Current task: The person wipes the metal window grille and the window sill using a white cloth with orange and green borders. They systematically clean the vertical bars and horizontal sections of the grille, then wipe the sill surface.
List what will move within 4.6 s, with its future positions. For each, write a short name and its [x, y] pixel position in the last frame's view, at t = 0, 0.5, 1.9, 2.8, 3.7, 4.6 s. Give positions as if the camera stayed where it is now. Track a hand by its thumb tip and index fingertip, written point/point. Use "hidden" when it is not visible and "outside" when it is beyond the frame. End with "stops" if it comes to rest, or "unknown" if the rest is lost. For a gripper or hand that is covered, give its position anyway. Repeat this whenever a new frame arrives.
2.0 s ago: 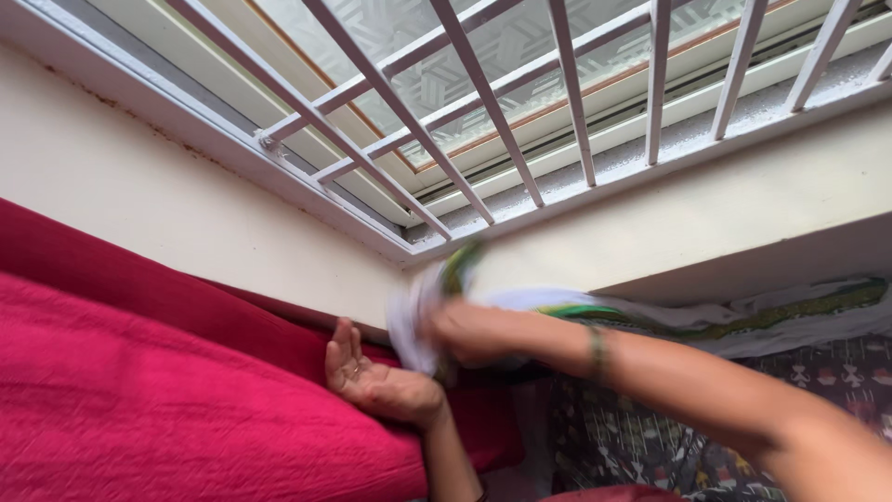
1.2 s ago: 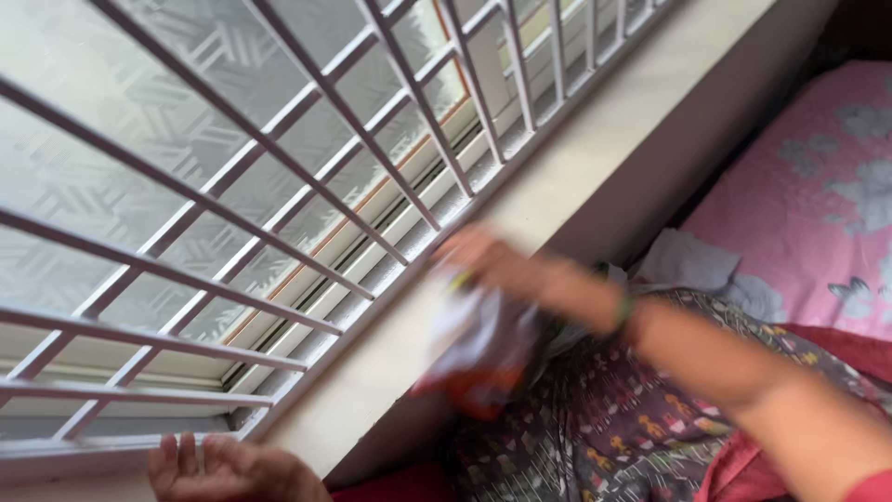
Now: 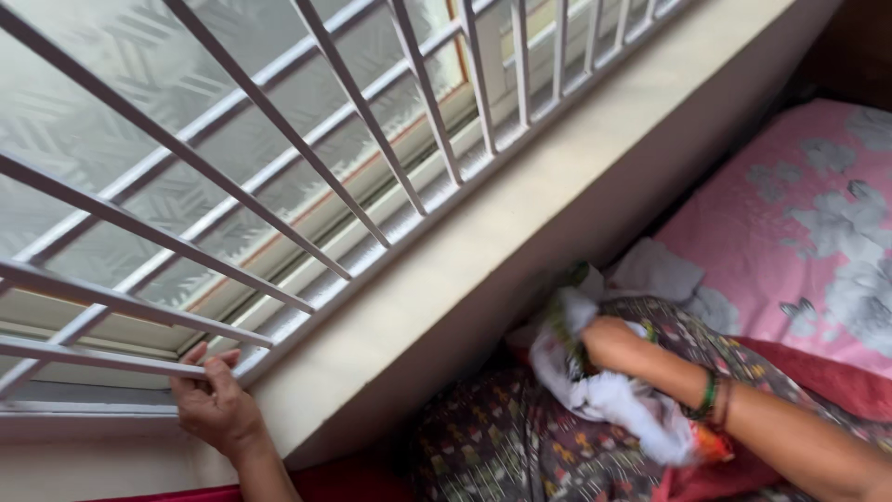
white cloth with orange and green borders: [606, 383] [498, 238] [498, 250] [473, 275] [453, 296] [455, 273]
left hand: [210, 359]/[201, 346] [206, 353]/[210, 340] [489, 315]/[505, 262] [338, 217]/[371, 223] [326, 251]/[352, 255] [308, 247]/[350, 244]
right hand: [587, 349]/[580, 331] [450, 162]/[436, 142] [475, 202]/[465, 175] [421, 232]/[424, 208] [360, 245]/[365, 218] [438, 256]/[428, 248]

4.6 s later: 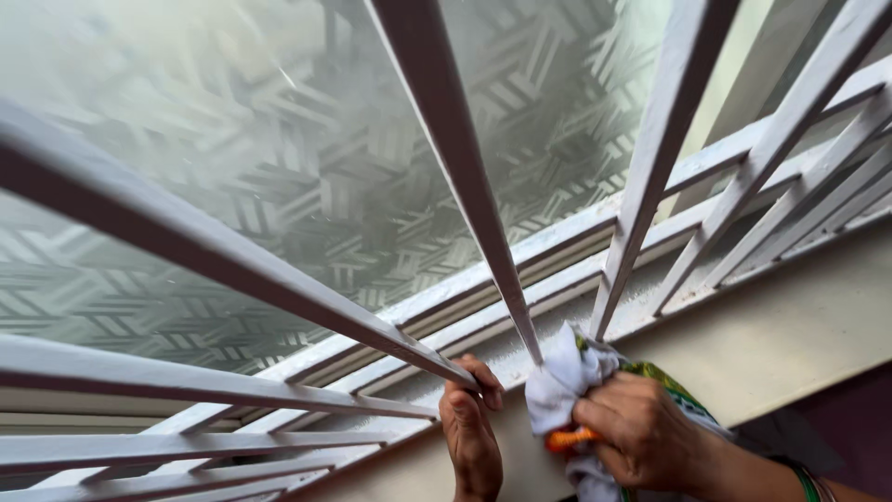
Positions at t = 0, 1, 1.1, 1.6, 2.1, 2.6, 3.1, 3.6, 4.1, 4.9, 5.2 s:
white cloth with orange and green borders: [585, 402] [577, 422] [576, 419] [563, 437] [640, 475] [640, 475] [640, 475] [622, 458] [620, 464] [741, 416] [699, 414]
left hand: [450, 401]/[494, 385] [440, 397]/[497, 377] [440, 400]/[495, 375] [436, 393]/[485, 371] [508, 448]/[449, 424] [649, 378]/[573, 299] [679, 424]/[629, 336] outside outside outside/[395, 491] outside
right hand: [609, 438]/[599, 426] [601, 472]/[605, 465] [594, 467]/[604, 462] [619, 482]/[581, 436] [666, 365]/[638, 309] [646, 354]/[636, 281] outside/[728, 406] outside [646, 500]/[632, 465] [844, 380]/[815, 339] [734, 399]/[726, 361]

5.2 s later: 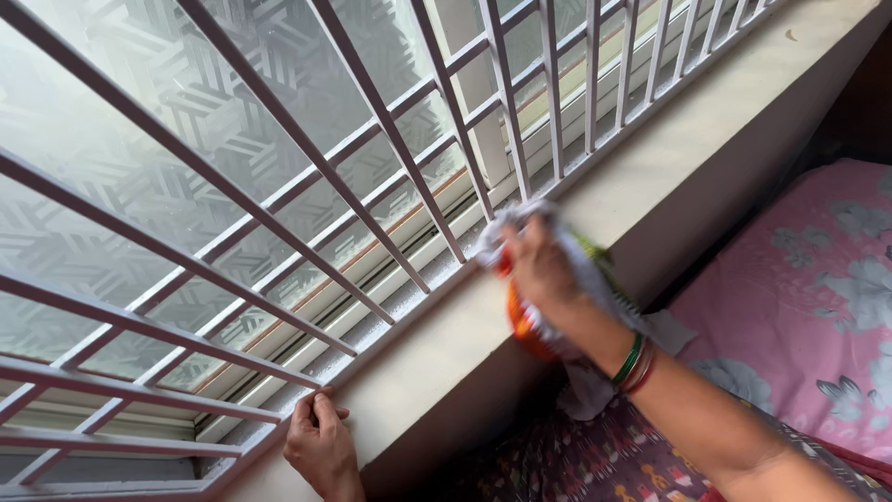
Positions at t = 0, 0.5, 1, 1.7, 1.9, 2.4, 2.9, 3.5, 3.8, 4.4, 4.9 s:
white cloth with orange and green borders: [551, 300] [524, 314] [535, 272] [559, 264] [558, 260] [561, 235] [563, 244] [493, 161] [493, 170] [490, 147] [501, 173]
left hand: [318, 398]/[328, 390] [317, 391]/[325, 382] [317, 390]/[326, 384] [333, 396]/[337, 392] [333, 395]/[338, 390] [334, 386]/[340, 381] [334, 379]/[340, 375] unknown
right hand: [514, 252]/[505, 232] [493, 238]/[467, 208] [498, 167]/[520, 115] [520, 124]/[498, 136] [512, 121]/[500, 136] [505, 97]/[492, 85] [543, 123]/[529, 129] outside outside outside outside

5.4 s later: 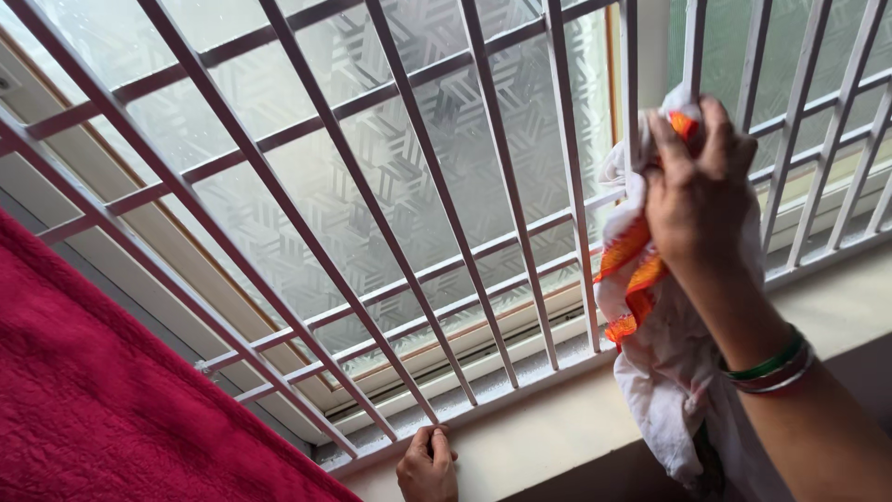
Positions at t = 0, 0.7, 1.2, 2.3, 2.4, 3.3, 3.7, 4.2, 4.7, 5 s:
white cloth with orange and green borders: [662, 293] [588, 273] [586, 266] [587, 263] [585, 267] [679, 332] [694, 394] [714, 450] [755, 464] [742, 459]
left hand: [435, 433]/[443, 431] [435, 435]/[443, 432] [439, 431]/[447, 429] [432, 431]/[441, 431] [432, 429]/[441, 429] [465, 428]/[475, 419] [716, 458]/[698, 416] outside [644, 446]/[598, 388] [676, 471]/[676, 431]
right hand: [656, 164]/[665, 123] [584, 94]/[583, 93] [561, 86]/[552, 81] [584, 73]/[579, 76] [604, 103]/[580, 95] [754, 362]/[715, 339] [760, 414]/[720, 402] outside/[758, 404] outside/[814, 390] outside/[788, 391]

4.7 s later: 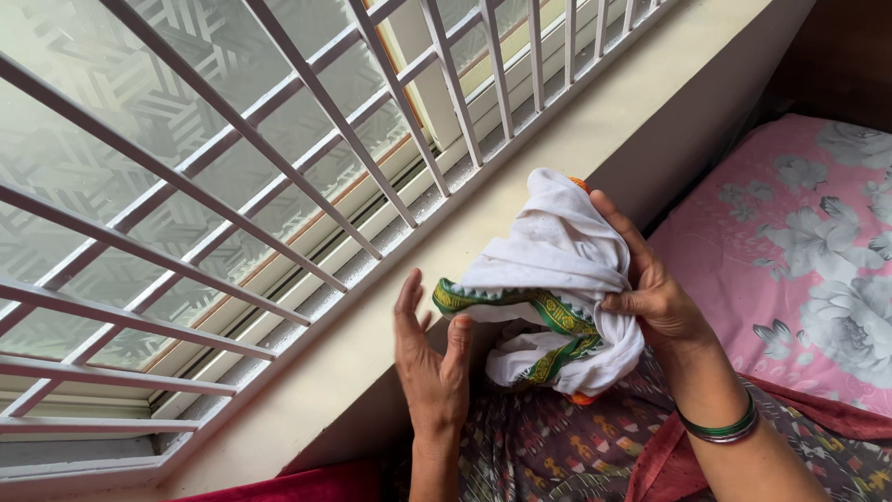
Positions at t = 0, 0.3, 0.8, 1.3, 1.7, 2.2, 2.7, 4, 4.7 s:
white cloth with orange and green borders: [557, 286] [549, 285] [510, 129] [532, 195] [530, 169] [523, 209] [500, 185] [482, 218] [481, 227]
left hand: [467, 310]/[415, 271] [502, 317]/[498, 281] [395, 272]/[394, 260] [385, 271]/[387, 259] [397, 274]/[405, 267] [522, 248]/[505, 203] [418, 282]/[409, 252] [333, 332]/[343, 322] [328, 332]/[338, 323]
right hand: [599, 311]/[593, 201] [585, 314]/[575, 210] [478, 58]/outside [507, 161]/[489, 154] outside [462, 106]/[444, 29] [479, 171]/[479, 130] [455, 109]/[439, 122] [444, 136]/[438, 149]

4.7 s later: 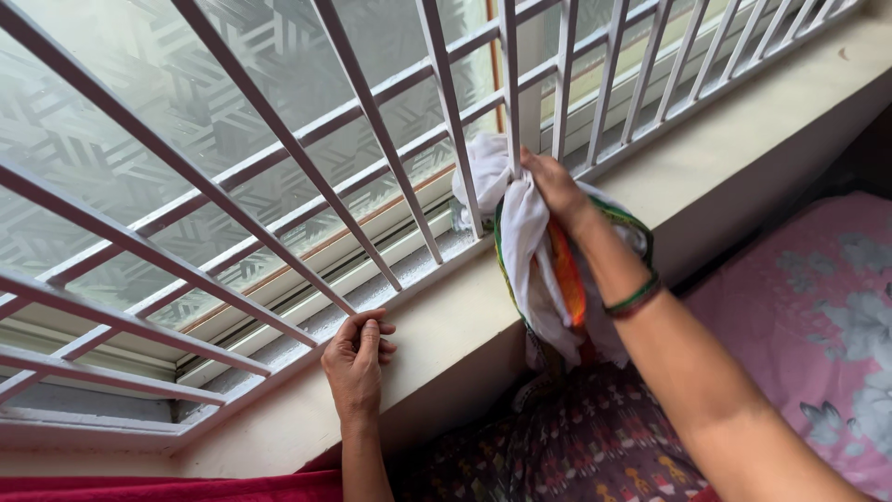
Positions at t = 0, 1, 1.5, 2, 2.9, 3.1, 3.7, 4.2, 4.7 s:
white cloth with orange and green borders: [537, 244] [557, 255] [584, 240] [549, 273] [562, 244] [539, 228] [510, 273] [521, 306] [447, 284]
left hand: [372, 320]/[383, 313] [458, 306]/[461, 297] [441, 301]/[448, 295] [430, 301]/[437, 297] [439, 305]/[444, 302] [441, 300]/[445, 296] [441, 304]/[444, 299] [433, 307]/[441, 296] [439, 218]/[360, 209]
right hand: [521, 148]/[507, 159] [510, 183]/[499, 178] [525, 224]/[510, 215] [550, 198]/[534, 184] [539, 147]/[563, 141] [488, 98]/[532, 67] [464, 167]/[487, 153] [496, 238]/[496, 225] [541, 287]/[521, 278]

